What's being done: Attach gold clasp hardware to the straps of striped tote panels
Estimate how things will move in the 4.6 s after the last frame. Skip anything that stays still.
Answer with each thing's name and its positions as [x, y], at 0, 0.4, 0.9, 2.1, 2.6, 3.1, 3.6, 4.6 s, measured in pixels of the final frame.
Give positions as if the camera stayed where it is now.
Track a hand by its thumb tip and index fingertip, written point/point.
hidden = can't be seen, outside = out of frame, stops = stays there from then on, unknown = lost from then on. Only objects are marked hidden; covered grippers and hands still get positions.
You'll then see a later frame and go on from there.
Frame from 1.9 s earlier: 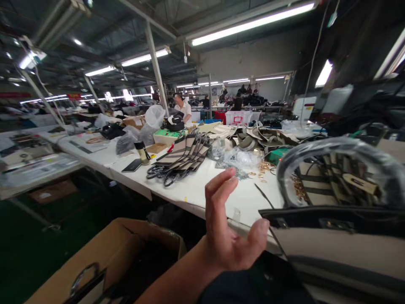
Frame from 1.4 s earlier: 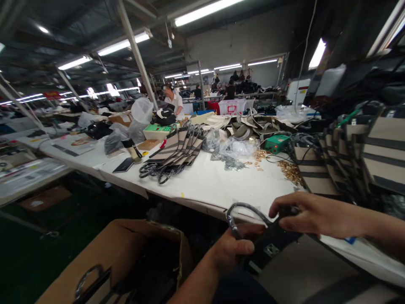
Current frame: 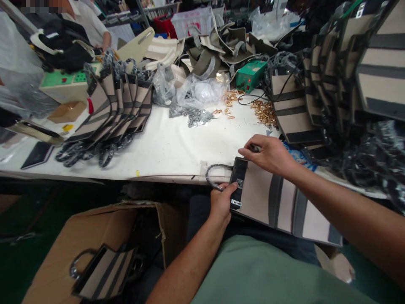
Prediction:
striped tote panel with clasp hardware: [286, 205] [291, 197] [287, 196] [280, 206] [278, 203] [282, 198] [286, 206] [291, 204]
gray handheld screwdriver tool: [255, 149] [266, 173] [263, 175] [242, 155] [240, 166] [252, 172] [269, 160] [288, 168]
left hand: [238, 183]/[235, 189] [239, 181]/[233, 189] [238, 180]/[235, 188] [237, 185]/[233, 190] [237, 184]/[232, 190] [237, 184]/[233, 190] [238, 184]/[234, 189] [240, 175]/[241, 160]
right hand: [242, 151]/[246, 155] [264, 155]/[265, 171] [268, 153]/[270, 167] [224, 152]/[234, 164] [222, 164]/[233, 176] [240, 162]/[248, 176] [251, 162]/[255, 169] [249, 166]/[246, 166]

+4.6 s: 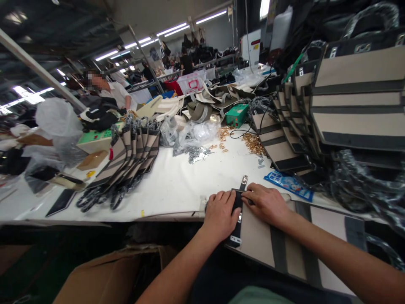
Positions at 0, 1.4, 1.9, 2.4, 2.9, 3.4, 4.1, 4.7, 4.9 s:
striped tote panel with clasp hardware: [294, 241] [269, 220] [276, 229] [284, 239] [285, 239] [286, 239] [287, 246] [285, 249] [285, 249]
small silver metal plate: hidden hidden hidden hidden hidden [263, 165] [239, 195] [234, 201] [235, 202]
left hand: [238, 209]/[237, 192] [238, 220]/[236, 201] [240, 221]/[235, 208] [237, 216]/[235, 201] [234, 213]/[235, 198] [232, 211]/[235, 198] [233, 208]/[236, 197] stops
right hand: [245, 199]/[244, 198] [245, 208]/[240, 205] unknown

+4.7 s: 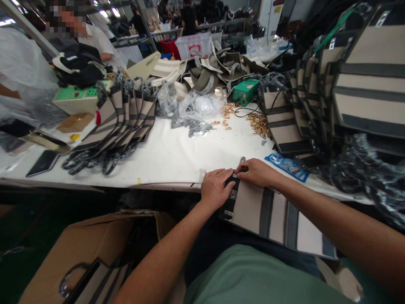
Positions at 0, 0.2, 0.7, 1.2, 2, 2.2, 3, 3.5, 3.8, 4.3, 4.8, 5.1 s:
gray handheld screwdriver tool: hidden hidden hidden hidden [260, 164] [261, 171] [249, 167] [250, 168] [249, 163] [238, 164] [227, 160] [227, 163]
left hand: [233, 183]/[235, 171] [234, 183]/[235, 171] [235, 179]/[238, 174] [235, 177]/[237, 175] [235, 177]/[238, 176] [235, 176]/[238, 176] [234, 176]/[234, 166] [238, 174]/[232, 173] [238, 174]/[233, 172] [237, 173]/[233, 174] [236, 170]/[232, 170] [234, 169]/[230, 169]
right hand: [239, 175]/[236, 176] [239, 175]/[237, 177] [239, 175]/[239, 177] [243, 180]/[241, 179] [246, 165]/[247, 170] [265, 146]/[264, 160] [242, 156]/[247, 169] [247, 157]/[247, 169] [242, 151]/[248, 164] [231, 151]/[241, 163] [218, 154]/[229, 164] [220, 160]/[228, 169]

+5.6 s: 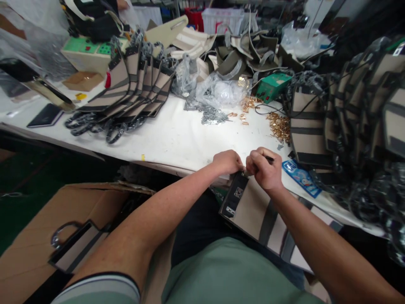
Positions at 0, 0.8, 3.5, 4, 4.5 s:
striped tote panel with clasp hardware: [277, 226] [281, 220] outside outside outside
gray handheld screwdriver tool: [259, 165] [262, 162] [278, 136] stops
right hand: [256, 149]/[262, 164] [260, 151]/[263, 164] outside outside outside

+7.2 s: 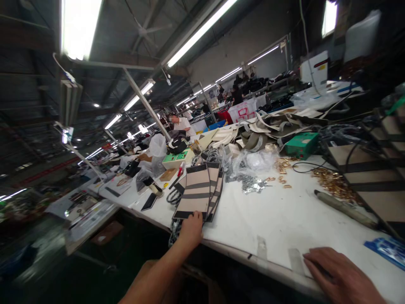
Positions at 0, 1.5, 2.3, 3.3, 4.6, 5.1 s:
striped tote panel with strap: [196, 191] [199, 197] outside outside [275, 294] [276, 293]
left hand: [198, 232]/[200, 215] [195, 172]/[192, 170] outside outside/[347, 294] [299, 252]/[300, 243] [309, 262]/[308, 252]

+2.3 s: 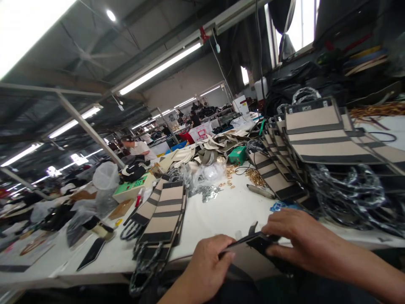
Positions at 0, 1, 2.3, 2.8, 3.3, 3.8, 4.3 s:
striped tote panel with strap: [244, 266] [244, 284] [229, 276] [230, 275] [229, 272] [223, 275] [224, 271]
left hand: [235, 255]/[238, 258] [250, 260]/[253, 240] [241, 233]/[241, 226] [247, 238]/[246, 230] [244, 245]/[245, 231] stops
right hand: [270, 244]/[268, 241] [260, 247]/[273, 255] [251, 229]/[253, 228] [250, 229]/[251, 230] [254, 237]/[250, 232] [251, 234]/[247, 230] [250, 235]/[246, 229]

